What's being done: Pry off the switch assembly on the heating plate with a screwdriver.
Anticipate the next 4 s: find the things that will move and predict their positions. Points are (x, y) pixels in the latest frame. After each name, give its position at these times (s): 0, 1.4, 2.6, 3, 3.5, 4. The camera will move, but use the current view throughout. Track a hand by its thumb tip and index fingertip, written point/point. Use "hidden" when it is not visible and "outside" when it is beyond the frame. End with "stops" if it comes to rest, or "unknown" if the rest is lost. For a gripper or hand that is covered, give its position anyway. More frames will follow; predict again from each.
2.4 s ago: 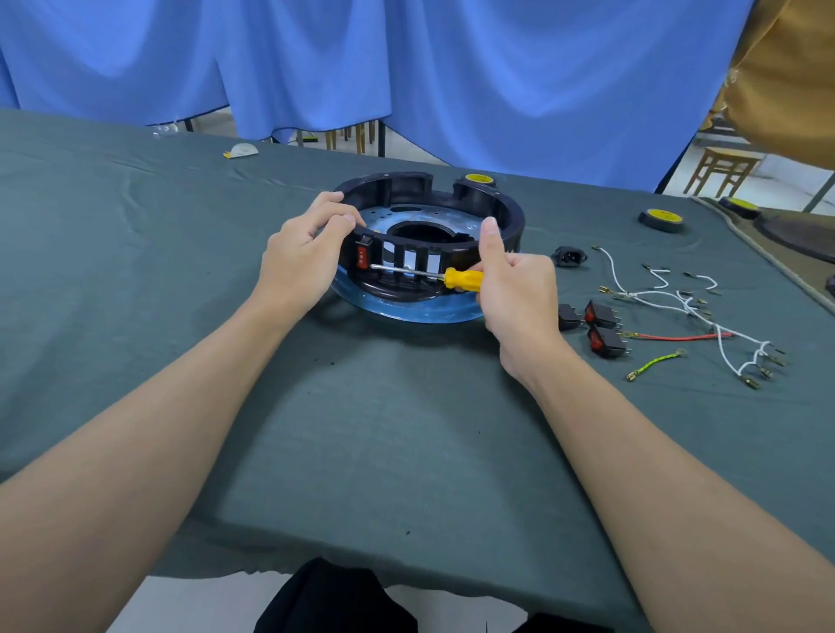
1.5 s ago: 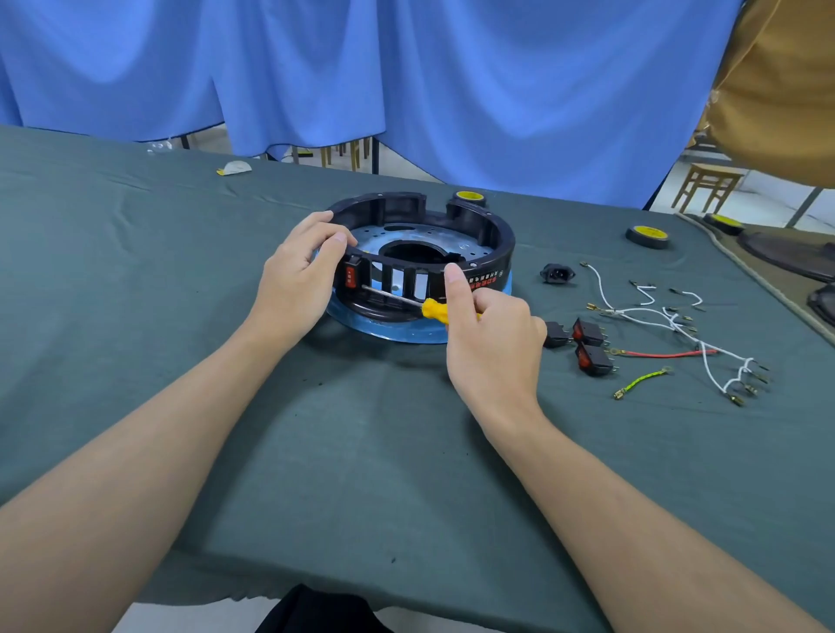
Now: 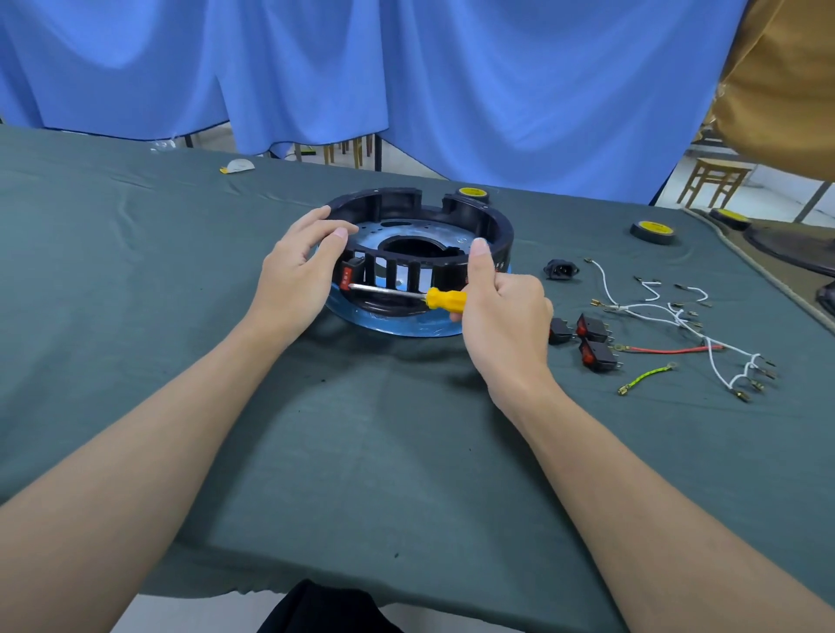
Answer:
yellow-handled screwdriver: (433, 299) (405, 330) (542, 346) (628, 363) (612, 372) (608, 370)
red and black rocker switch: (350, 275) (299, 337) (488, 338) (561, 358) stops
left hand: (338, 230)/(362, 230) (295, 224)/(318, 221) (338, 232)/(329, 199) (371, 263)/(378, 239) (387, 280)/(385, 253) (429, 325)/(398, 262)
right hand: (487, 234)/(470, 323) (383, 339)/(376, 332) (516, 348)/(495, 333) (590, 371)/(570, 364) (561, 375)/(565, 361) (565, 343)/(568, 348)

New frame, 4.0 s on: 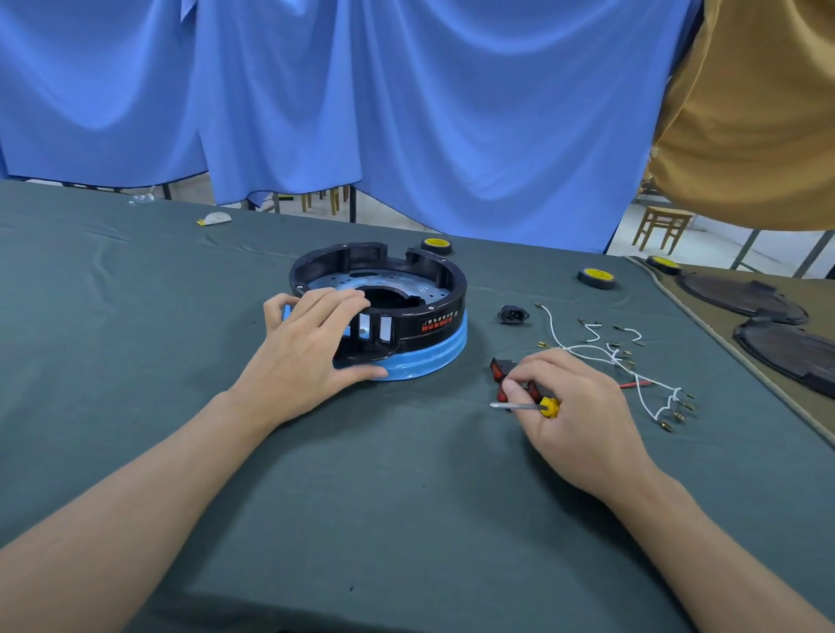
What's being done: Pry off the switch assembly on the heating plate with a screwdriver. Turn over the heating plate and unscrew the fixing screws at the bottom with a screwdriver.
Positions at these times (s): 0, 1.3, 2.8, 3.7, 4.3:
round blue and black heating plate: (378, 311) (383, 291) (379, 266) (376, 301) (364, 304)
yellow-handled screwdriver: (547, 407) (476, 335) (492, 247) (500, 280) (487, 279)
left hand: (389, 370)/(362, 312) (355, 332)/(336, 285) (294, 247)/(306, 275) (294, 244)/(294, 240) (445, 332)/(432, 321)
right hand: (509, 383)/(513, 388) (423, 330)/(476, 267) (493, 262)/(487, 269) (470, 285)/(469, 287) (475, 295)/(463, 300)

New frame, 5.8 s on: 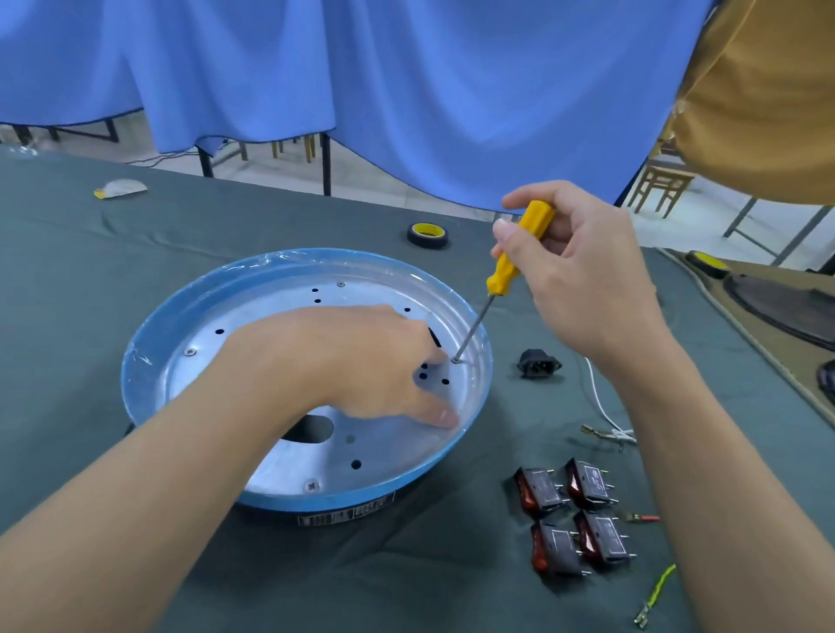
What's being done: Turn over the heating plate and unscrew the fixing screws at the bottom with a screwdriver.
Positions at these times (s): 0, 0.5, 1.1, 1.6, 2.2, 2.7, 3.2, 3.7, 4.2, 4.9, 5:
yellow-handled screwdriver: (497, 285) (480, 283) (474, 284) (480, 283) (484, 287) (479, 285) (486, 288) (478, 286) stops
left hand: (461, 416)/(428, 377) (459, 409)/(447, 351) (458, 411)/(442, 359) (457, 413)/(444, 360) (458, 414)/(441, 368) (457, 414)/(448, 355) (456, 413)/(448, 350) (459, 414)/(450, 350) (461, 412)/(447, 358) (461, 412)/(449, 350) (463, 412)/(452, 352)
right hand: (500, 218)/(500, 207) (463, 220)/(485, 221) (437, 220)/(475, 224) (459, 236)/(486, 238) (456, 256)/(534, 260) (462, 279)/(468, 290) (468, 270)/(520, 294) (471, 305)/(488, 287) (451, 285)/(480, 283) (487, 239)/(504, 249) (486, 248)/(507, 264)

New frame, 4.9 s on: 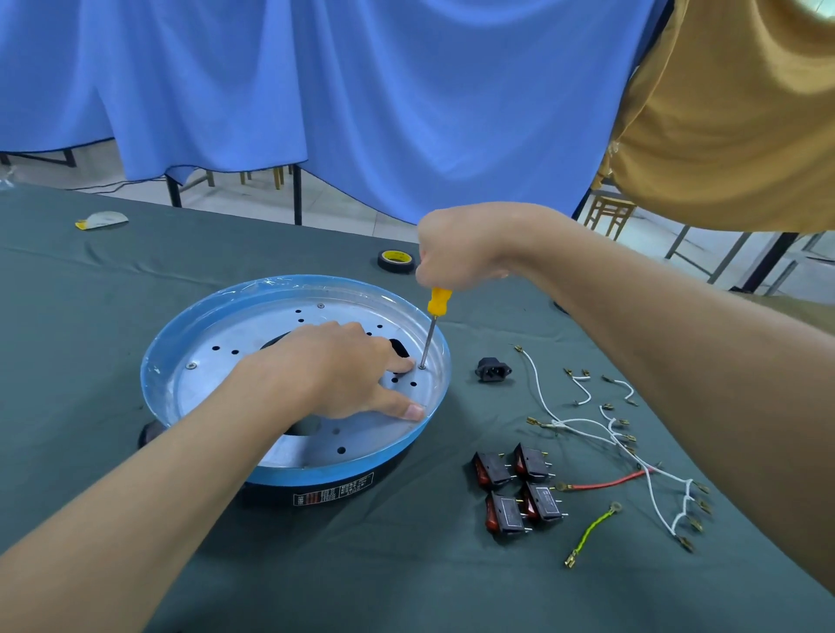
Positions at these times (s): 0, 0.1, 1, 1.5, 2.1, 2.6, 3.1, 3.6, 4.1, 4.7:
right hand: (445, 267)/(457, 274) (444, 274)/(460, 286) (420, 285)/(451, 285) (421, 294)/(460, 300) (423, 285)/(465, 302) (412, 275)/(475, 299) (390, 311)/(446, 296) (400, 290)/(447, 282) (402, 267)/(461, 269) (419, 282)/(448, 272)

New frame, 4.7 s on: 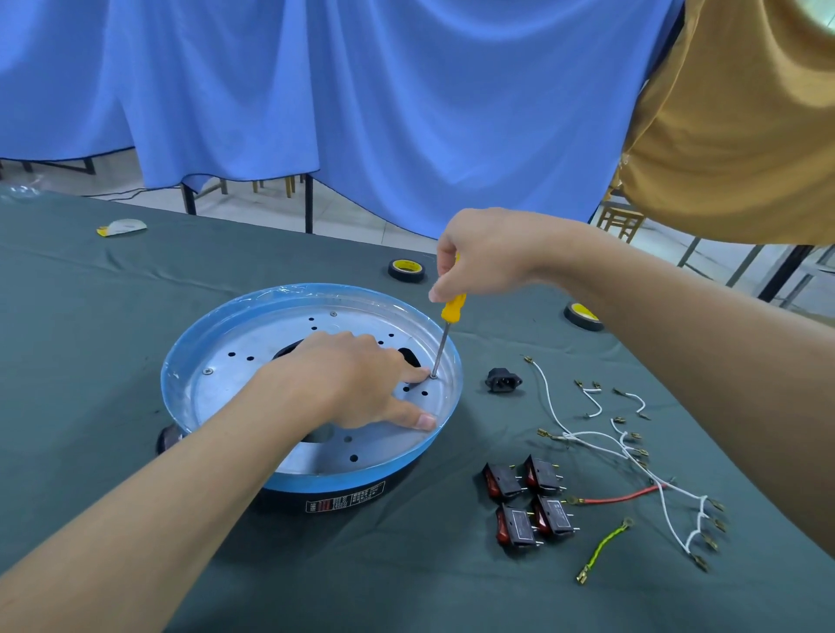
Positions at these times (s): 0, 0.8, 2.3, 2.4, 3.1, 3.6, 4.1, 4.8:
right hand: (432, 293)/(460, 283) (440, 279)/(462, 277) (445, 291)/(467, 292) (428, 281)/(476, 297) (435, 292)/(458, 286) (423, 276)/(467, 286) (441, 287)/(463, 283) (437, 270)/(456, 276)

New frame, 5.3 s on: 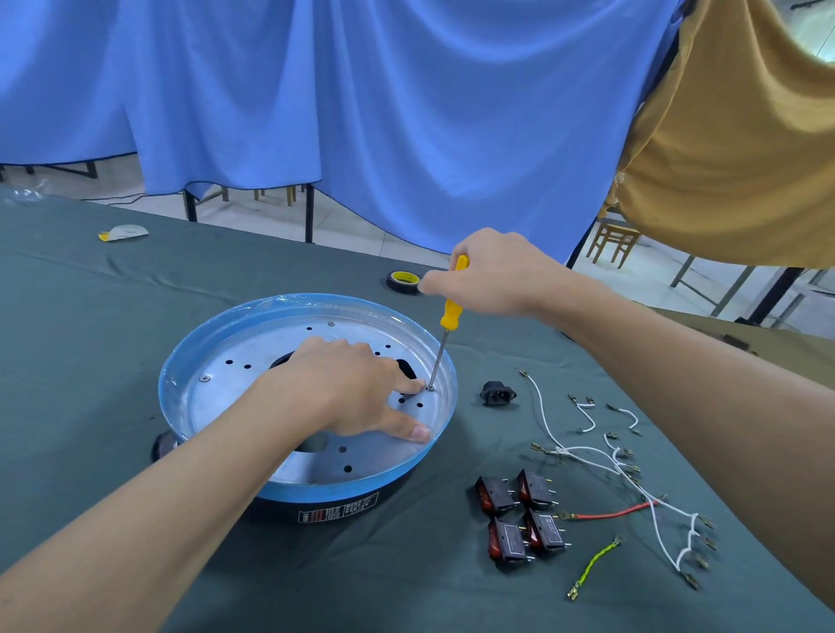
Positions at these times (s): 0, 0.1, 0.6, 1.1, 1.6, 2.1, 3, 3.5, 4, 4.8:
right hand: (425, 284)/(465, 286) (426, 285)/(467, 290) (435, 295)/(450, 295) (429, 290)/(469, 298) (436, 301)/(452, 302) (423, 290)/(467, 301) (437, 306)/(473, 312) (434, 312)/(469, 305) (424, 301)/(455, 300) (416, 288)/(458, 294)

